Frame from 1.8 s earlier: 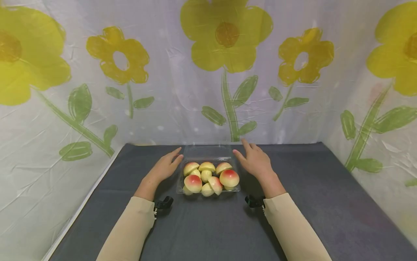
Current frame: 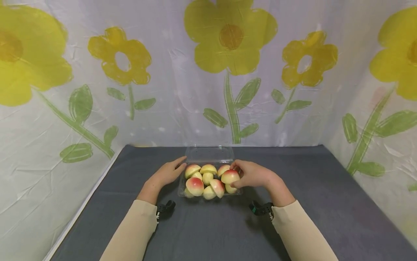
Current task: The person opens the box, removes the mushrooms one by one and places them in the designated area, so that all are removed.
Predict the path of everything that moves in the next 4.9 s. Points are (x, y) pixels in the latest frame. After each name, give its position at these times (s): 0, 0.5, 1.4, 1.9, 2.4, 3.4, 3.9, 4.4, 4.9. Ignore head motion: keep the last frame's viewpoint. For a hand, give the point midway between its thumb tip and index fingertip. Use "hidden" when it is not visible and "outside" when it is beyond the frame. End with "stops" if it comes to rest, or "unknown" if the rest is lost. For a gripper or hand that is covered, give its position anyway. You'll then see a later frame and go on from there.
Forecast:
red-capped toy mushroom: (231, 180) (230, 175) (241, 167) (246, 161) stops
right hand: (226, 178) (226, 170) (232, 161) (237, 155) (239, 155) (241, 158) (241, 158) (240, 156) (236, 152)

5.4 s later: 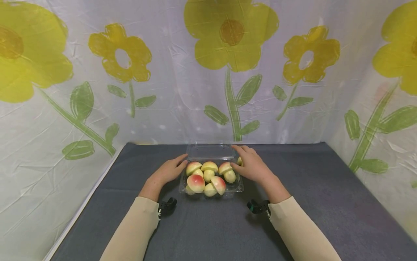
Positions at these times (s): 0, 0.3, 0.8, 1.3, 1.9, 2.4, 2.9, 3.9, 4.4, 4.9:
red-capped toy mushroom: (227, 172) (227, 172) (226, 171) (226, 172) (226, 173) (225, 173) (226, 170) (233, 162) (243, 156) (254, 154)
right hand: (227, 155) (222, 161) (222, 170) (222, 172) (223, 172) (223, 173) (224, 171) (229, 163) (240, 156) (251, 154)

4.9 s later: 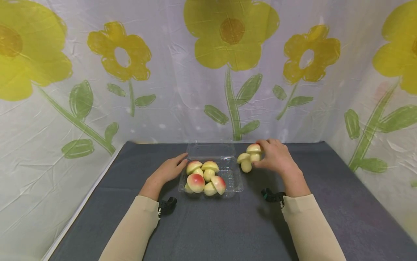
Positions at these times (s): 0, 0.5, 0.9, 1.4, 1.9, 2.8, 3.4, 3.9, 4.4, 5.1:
red-capped toy mushroom: (254, 153) (262, 153) (263, 157) (261, 160) stops
right hand: (251, 153) (258, 153) (260, 156) (258, 159) (256, 159) (256, 154) (251, 150) (243, 149) (232, 155) (215, 168)

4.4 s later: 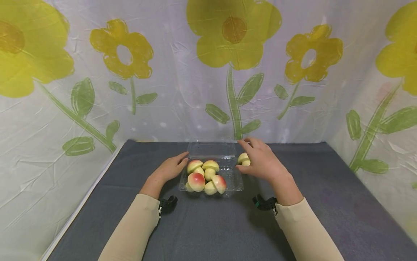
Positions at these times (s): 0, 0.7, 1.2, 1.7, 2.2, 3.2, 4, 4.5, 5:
red-capped toy mushroom: (216, 185) (216, 185) (214, 185) (220, 184) (220, 184) (223, 181) (224, 175) (228, 169) (232, 165)
right hand: (233, 154) (216, 167) (211, 180) (216, 177) (213, 182) (215, 180) (219, 173) (223, 169) (228, 164)

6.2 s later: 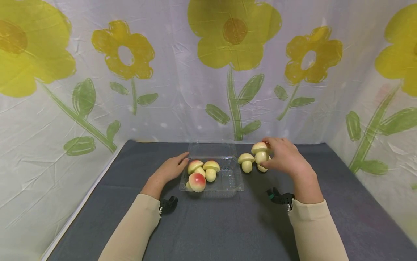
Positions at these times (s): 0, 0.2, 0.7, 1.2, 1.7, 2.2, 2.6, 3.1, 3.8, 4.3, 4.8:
red-capped toy mushroom: (260, 153) (265, 153) (274, 153) (281, 154) (281, 159) (280, 161) (279, 161) (279, 162) stops
right hand: (257, 153) (260, 153) (269, 152) (275, 155) (277, 157) (275, 159) (274, 160) (274, 160) (273, 156) (266, 151) (252, 150)

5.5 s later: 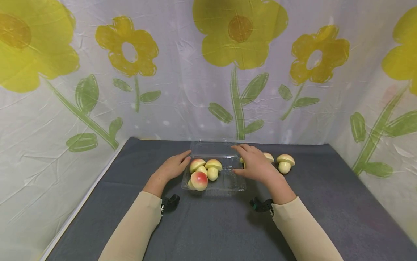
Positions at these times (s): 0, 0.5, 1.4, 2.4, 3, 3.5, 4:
right hand: (228, 159) (218, 165) (211, 173) (210, 176) (210, 176) (212, 170) (216, 165)

